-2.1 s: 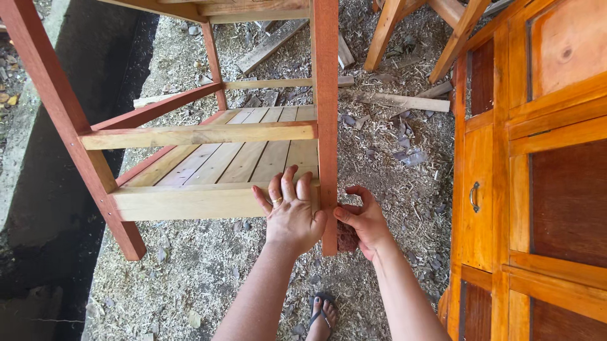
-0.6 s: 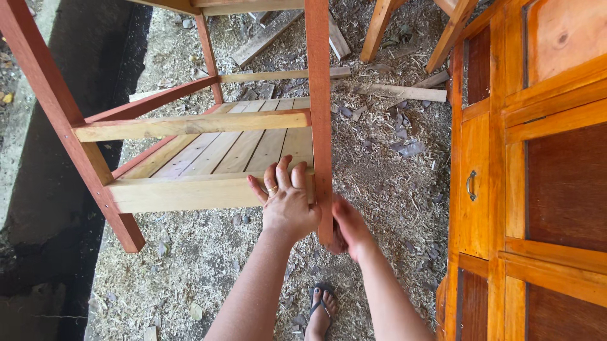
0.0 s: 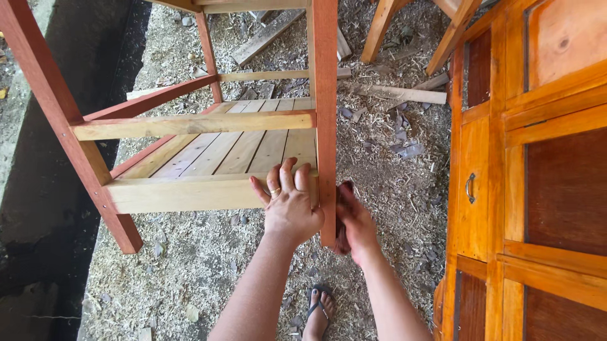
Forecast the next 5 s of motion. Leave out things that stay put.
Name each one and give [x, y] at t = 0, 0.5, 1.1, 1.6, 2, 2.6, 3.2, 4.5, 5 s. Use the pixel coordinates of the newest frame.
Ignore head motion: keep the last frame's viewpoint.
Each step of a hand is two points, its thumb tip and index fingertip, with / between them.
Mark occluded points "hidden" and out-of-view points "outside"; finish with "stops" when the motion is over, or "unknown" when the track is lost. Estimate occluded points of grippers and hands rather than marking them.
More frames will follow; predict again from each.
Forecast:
reddish-brown staining rag: [341, 227] [332, 246] [351, 279] [325, 200] [311, 243] [306, 236] [316, 208] [328, 151] [227, 150]
partly stained wooden corner shelf: [199, 124] [198, 125] [199, 126] [197, 127] [197, 129] [196, 128] [200, 130] [248, 126] [208, 118]
left hand: [313, 212]/[303, 165] [311, 212]/[301, 166] [301, 214]/[293, 169] [287, 211]/[286, 170] [283, 212]/[281, 173] [284, 220]/[279, 173] [279, 220]/[274, 171] [202, 196]/[194, 151] [154, 186]/[129, 144]
right hand: [335, 206]/[337, 186] [334, 195]/[335, 175] [360, 242]/[351, 228] [349, 172]/[346, 167] [313, 226]/[313, 221] [317, 199]/[314, 196] [323, 193]/[321, 193] [332, 129]/[376, 111] [209, 144]/[217, 137]

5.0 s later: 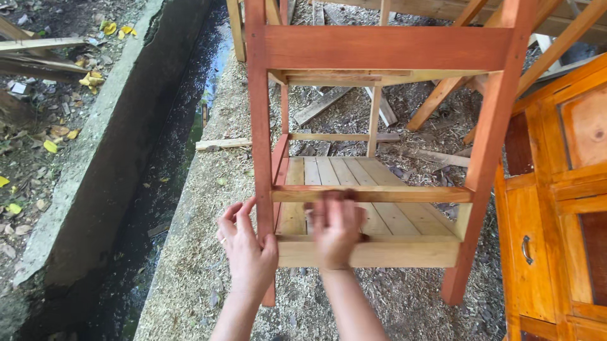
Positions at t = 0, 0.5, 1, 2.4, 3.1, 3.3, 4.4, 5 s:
reddish-brown staining rag: [334, 208] [401, 211] [368, 216] [355, 185] [357, 188] [350, 192] stops
left hand: [265, 238]/[252, 199] [267, 235]/[252, 204] [357, 237]/[356, 198] [281, 224]/[277, 202] [280, 228]/[282, 205] [279, 225]/[284, 209] [275, 220]/[280, 213] [272, 219]/[275, 218]
right hand: [318, 202]/[326, 197] [406, 201]/[414, 199] [397, 204]/[385, 195] [295, 199]/[304, 188] [290, 202]/[310, 187] [291, 200]/[300, 189] [292, 209]/[299, 190] [278, 210]/[293, 191]

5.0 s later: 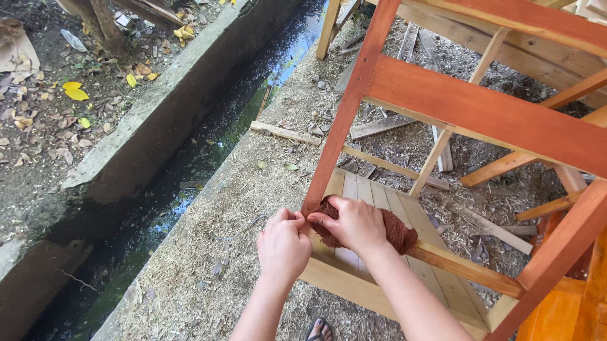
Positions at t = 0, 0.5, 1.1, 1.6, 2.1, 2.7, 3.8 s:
reddish-brown staining rag: [387, 229] [373, 248] [430, 269] [421, 247] [414, 228] [327, 221] [328, 235]
left hand: [300, 226]/[304, 226] [288, 247]/[285, 213] [293, 226]/[283, 193] [419, 265]/[392, 228] [404, 219]/[403, 229] [314, 232]/[299, 208] [310, 234]/[300, 204]
right hand: [309, 221]/[329, 207] [374, 241]/[383, 228] [418, 250]/[429, 246] [471, 217]/[446, 221] [426, 244]/[420, 224] [331, 220]/[335, 214] [346, 247]/[335, 228]

